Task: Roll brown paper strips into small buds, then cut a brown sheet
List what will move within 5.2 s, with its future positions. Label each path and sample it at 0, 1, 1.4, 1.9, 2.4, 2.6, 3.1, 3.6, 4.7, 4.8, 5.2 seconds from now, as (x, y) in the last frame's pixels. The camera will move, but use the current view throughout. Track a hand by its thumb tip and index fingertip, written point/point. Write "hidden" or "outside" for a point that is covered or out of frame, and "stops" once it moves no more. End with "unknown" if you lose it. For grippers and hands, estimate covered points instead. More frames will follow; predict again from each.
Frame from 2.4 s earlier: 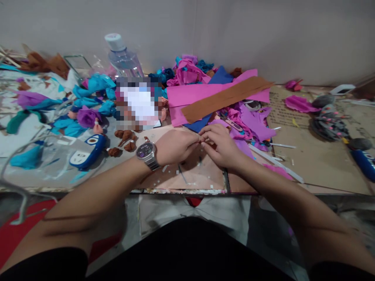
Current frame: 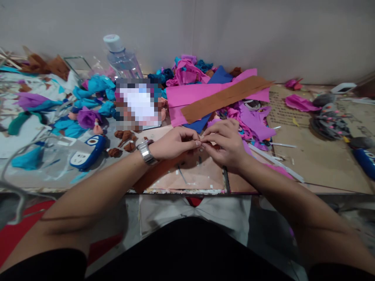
brown crepe paper strip: (176, 161) (199, 139) (200, 139) (201, 138) (172, 163) (173, 161) (183, 153) (194, 137) (204, 126) (203, 126) (198, 123)
left hand: (204, 144)/(196, 150) (198, 143)/(200, 144) (199, 143)/(199, 145) (200, 143)/(203, 144) (202, 145)/(198, 152) (202, 146)/(201, 150) (198, 139)/(198, 145) (192, 136)/(195, 143) (177, 132)/(184, 135) (177, 131)/(183, 133) (177, 127)/(192, 113)
right hand: (202, 144)/(201, 143) (202, 141)/(202, 142) (203, 141)/(203, 143) (205, 141)/(206, 142) (206, 141)/(206, 143) (207, 138)/(207, 141) (209, 136)/(210, 139) (219, 128)/(219, 130) (248, 103)/(248, 107) (252, 100)/(252, 106) (230, 116)/(231, 119)

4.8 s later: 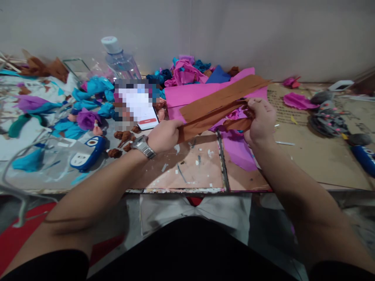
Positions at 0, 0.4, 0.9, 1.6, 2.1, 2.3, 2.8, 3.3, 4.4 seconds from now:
brown crepe paper strip: (202, 125) (197, 122) (202, 137) (184, 156) (178, 158) stops
left hand: (176, 131)/(182, 133) (176, 127)/(191, 112) (198, 143)/(204, 138) (194, 152)/(200, 149) (200, 143)/(197, 149) (199, 142)/(196, 149) (197, 148)/(195, 151) (199, 146)/(194, 153) (202, 147)/(197, 154)
right hand: (249, 99)/(249, 104) (228, 114)/(229, 118) (208, 138)/(209, 140) (207, 136)/(209, 139) (202, 140)/(203, 142) (202, 140)/(202, 141) (202, 141)/(202, 142) (199, 143)/(199, 143) (198, 148)/(197, 146)

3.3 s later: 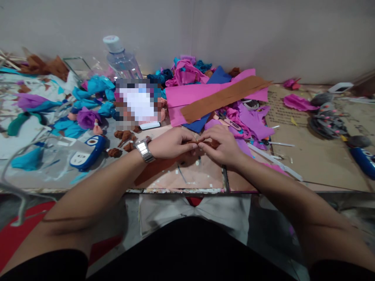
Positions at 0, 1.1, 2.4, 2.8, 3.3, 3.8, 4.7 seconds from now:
brown crepe paper strip: (179, 158) (178, 157) (180, 156) (182, 155) (186, 154) (198, 139) (199, 139)
left hand: (199, 146)/(194, 153) (203, 148)/(198, 154) (204, 144)/(200, 154) (199, 145)/(197, 153) (198, 142)/(198, 147) (196, 140)/(197, 140) (198, 140)/(201, 141)

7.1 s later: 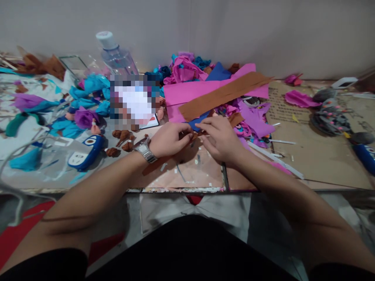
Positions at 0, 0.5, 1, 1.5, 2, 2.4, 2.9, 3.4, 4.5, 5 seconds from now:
brown crepe paper strip: (194, 136) (194, 140) (195, 140) (195, 139) (193, 138) (193, 138) (197, 133) (198, 125) (194, 121) (194, 123)
left hand: (192, 136)/(193, 138) (197, 143)/(197, 148) (196, 141)/(197, 145) (193, 140)/(197, 137) (183, 134)/(189, 134) (186, 132)/(187, 133) (188, 128)/(182, 130) (183, 125)/(184, 120) (170, 114)/(177, 114) (170, 113)/(176, 115)
right hand: (203, 137)/(195, 129) (197, 139)/(195, 138) (199, 140)/(200, 140) (200, 139)/(201, 142) (198, 140)/(199, 141) (200, 139)/(201, 141) (209, 130)/(210, 133) (214, 125)/(215, 128) (220, 119)/(222, 122) (220, 118)/(221, 121)

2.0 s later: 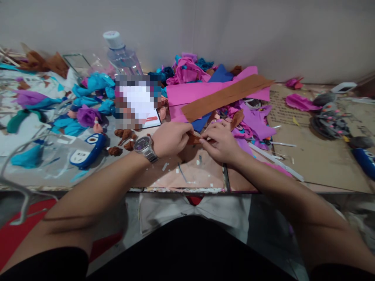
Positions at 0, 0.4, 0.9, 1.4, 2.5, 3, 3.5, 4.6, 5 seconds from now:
brown crepe paper strip: (195, 138) (195, 138) (200, 134) (200, 126) (197, 122) (197, 123) (200, 140) (190, 152) (187, 155)
left hand: (186, 134)/(191, 135) (189, 133)/(190, 134) (191, 128)/(185, 130) (186, 125)/(186, 121) (173, 114)/(180, 115) (174, 113)/(179, 115) (201, 141)/(199, 141) (201, 140)/(198, 148) (201, 139)/(202, 146)
right hand: (200, 140)/(201, 142) (202, 140)/(203, 141) (212, 131)/(213, 134) (217, 126)/(217, 129) (223, 121)/(224, 124) (222, 120)/(224, 123) (200, 141)/(202, 142) (201, 140)/(201, 140) (201, 138)/(200, 137)

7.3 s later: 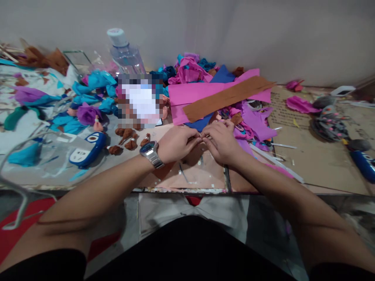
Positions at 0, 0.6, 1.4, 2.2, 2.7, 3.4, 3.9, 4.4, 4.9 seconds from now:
brown crepe paper strip: (199, 142) (200, 141) (192, 152) (191, 154) (191, 153) (191, 154) (193, 152) (193, 151) (191, 148)
left hand: (202, 139)/(199, 144) (202, 141)/(201, 144) (203, 142)/(201, 152) (204, 147)/(200, 155) (206, 142)/(200, 154) (203, 151)/(205, 153) (206, 142)/(200, 153) (202, 148)/(207, 152) (189, 150)/(204, 150)

